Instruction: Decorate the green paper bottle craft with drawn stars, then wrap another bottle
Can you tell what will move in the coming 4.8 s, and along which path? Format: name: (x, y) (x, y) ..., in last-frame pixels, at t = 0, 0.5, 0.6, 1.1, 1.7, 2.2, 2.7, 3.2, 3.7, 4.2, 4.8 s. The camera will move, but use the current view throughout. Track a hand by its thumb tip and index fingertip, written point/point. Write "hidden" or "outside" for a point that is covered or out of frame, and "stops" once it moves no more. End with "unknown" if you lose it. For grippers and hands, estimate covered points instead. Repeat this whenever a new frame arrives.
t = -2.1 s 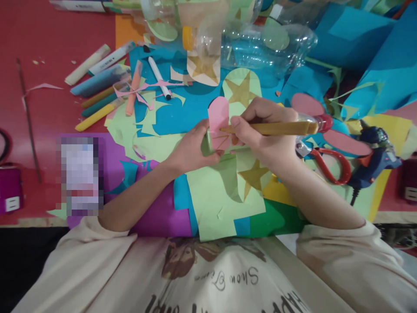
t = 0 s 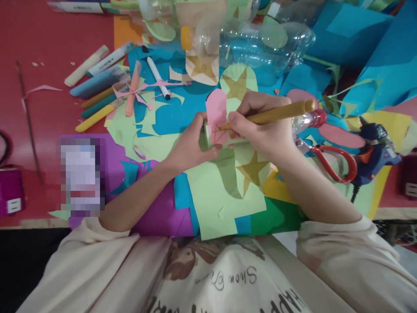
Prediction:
mustard yellow marker: (270, 116) (270, 116) (269, 116) (264, 120) (264, 120) (263, 121) (269, 114) (270, 118) (271, 119) (271, 117) (276, 115)
right hand: (221, 115)/(242, 128) (219, 126)/(246, 136) (220, 127)/(247, 136) (211, 123)/(231, 131) (211, 123)/(229, 132) (214, 125)/(235, 136) (221, 124)/(245, 134) (221, 115)/(239, 129) (223, 116)/(237, 131) (221, 115)/(241, 129) (225, 115)/(245, 129)

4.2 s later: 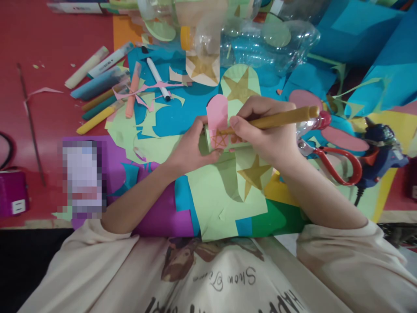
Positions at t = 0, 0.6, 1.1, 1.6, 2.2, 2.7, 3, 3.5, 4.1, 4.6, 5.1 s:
green paper-wrapped bottle airplane: (246, 141) (247, 142) (247, 142) (247, 141) (247, 140) (247, 140) (247, 140) (247, 140) (246, 132) stops
mustard yellow marker: (274, 120) (278, 118) (278, 118) (281, 115) (265, 129) (263, 130) (263, 130) (267, 127) (267, 137) (262, 138) (265, 135)
left hand: (220, 151)/(215, 125) (220, 151)/(214, 126) (220, 151)/(214, 125) (223, 151)/(214, 126) (221, 150)/(213, 126) (223, 151)/(214, 125) (221, 151)/(214, 125) (221, 150)/(213, 125) (220, 143)/(212, 120) stops
right hand: (221, 118)/(242, 132) (226, 118)/(246, 132) (227, 119)/(246, 133) (235, 119)/(249, 132) (216, 131)/(228, 138) (214, 131)/(233, 143) (216, 129)/(236, 143) (216, 126)/(240, 141) (220, 127)/(234, 144) (217, 131)/(232, 147) (220, 127)/(237, 146)

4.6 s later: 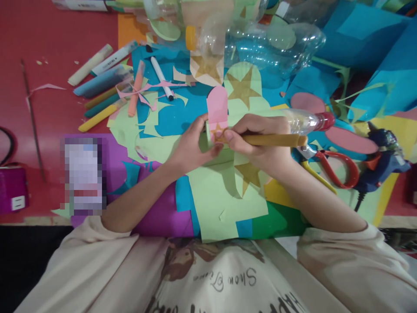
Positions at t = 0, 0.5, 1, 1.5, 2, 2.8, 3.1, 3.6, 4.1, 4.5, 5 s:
mustard yellow marker: (266, 140) (269, 137) (275, 133) (277, 131) (278, 131) (271, 133) (270, 134) (274, 131) stops
right hand: (220, 131)/(235, 147) (224, 127)/(240, 147) (227, 125)/(242, 145) (230, 125)/(249, 144) (231, 123)/(248, 143) (225, 124)/(236, 139) (224, 127)/(237, 144) (227, 121)/(239, 140) (226, 122)/(240, 142) (226, 121)/(243, 143) (229, 119)/(243, 141)

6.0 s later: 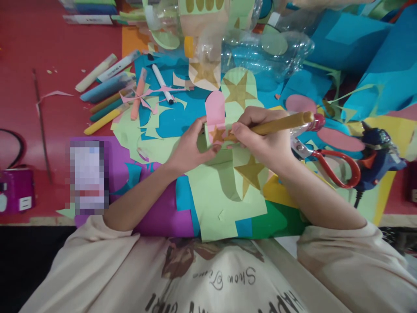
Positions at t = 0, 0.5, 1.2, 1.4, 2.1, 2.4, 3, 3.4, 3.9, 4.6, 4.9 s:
green paper-wrapped bottle airplane: (245, 136) (238, 124) (220, 96) (240, 107) (247, 127) (223, 140) (202, 139) (206, 139) stops
mustard yellow marker: (272, 126) (289, 120) (255, 151) (277, 151) (323, 138) (289, 138) (266, 128) (273, 125) (302, 141) (277, 150) (281, 150)
right hand: (229, 124)/(246, 141) (261, 101)/(257, 125) (219, 165)/(236, 119) (237, 167)/(266, 118) (292, 131)/(304, 107) (268, 150)/(275, 112) (241, 125)/(249, 106) (253, 118)/(259, 101) (265, 139)/(267, 128) (246, 144)/(243, 144) (249, 143)/(247, 143)

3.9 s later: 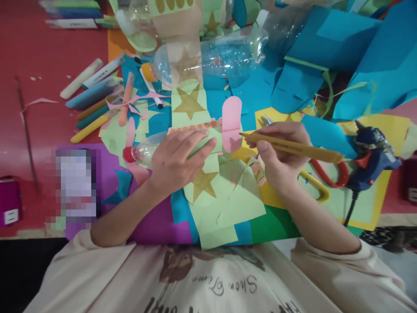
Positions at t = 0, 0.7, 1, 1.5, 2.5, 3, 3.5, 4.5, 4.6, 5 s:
mustard yellow marker: (292, 147) (267, 156) (272, 156) (288, 151) (292, 157) (294, 152) (286, 152) (268, 161) (277, 160) (280, 157)
right hand: (255, 145)/(256, 133) (236, 150)/(233, 150) (239, 149)/(237, 149) (251, 143)/(249, 143) (252, 147)/(254, 145) (254, 144)/(255, 144) (250, 144)/(251, 145) (236, 154)/(237, 156) (241, 156)/(242, 155) (246, 150)/(246, 146)

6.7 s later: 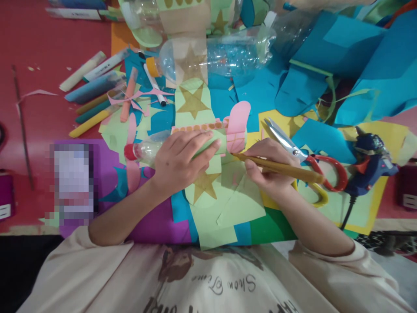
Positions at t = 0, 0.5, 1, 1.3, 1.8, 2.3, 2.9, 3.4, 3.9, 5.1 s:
mustard yellow marker: (279, 167) (278, 157) (283, 159) (286, 161) (301, 165) (268, 163) (277, 163) (286, 162) (287, 166) (267, 168)
right hand: (242, 160)/(243, 161) (247, 149)/(246, 144) (250, 150)/(248, 150) (251, 151)/(250, 155) (257, 155)/(257, 157) (239, 155)/(237, 152) (244, 154)/(240, 154) (250, 152)/(251, 157) (257, 159)/(253, 154) (235, 156)/(238, 154)

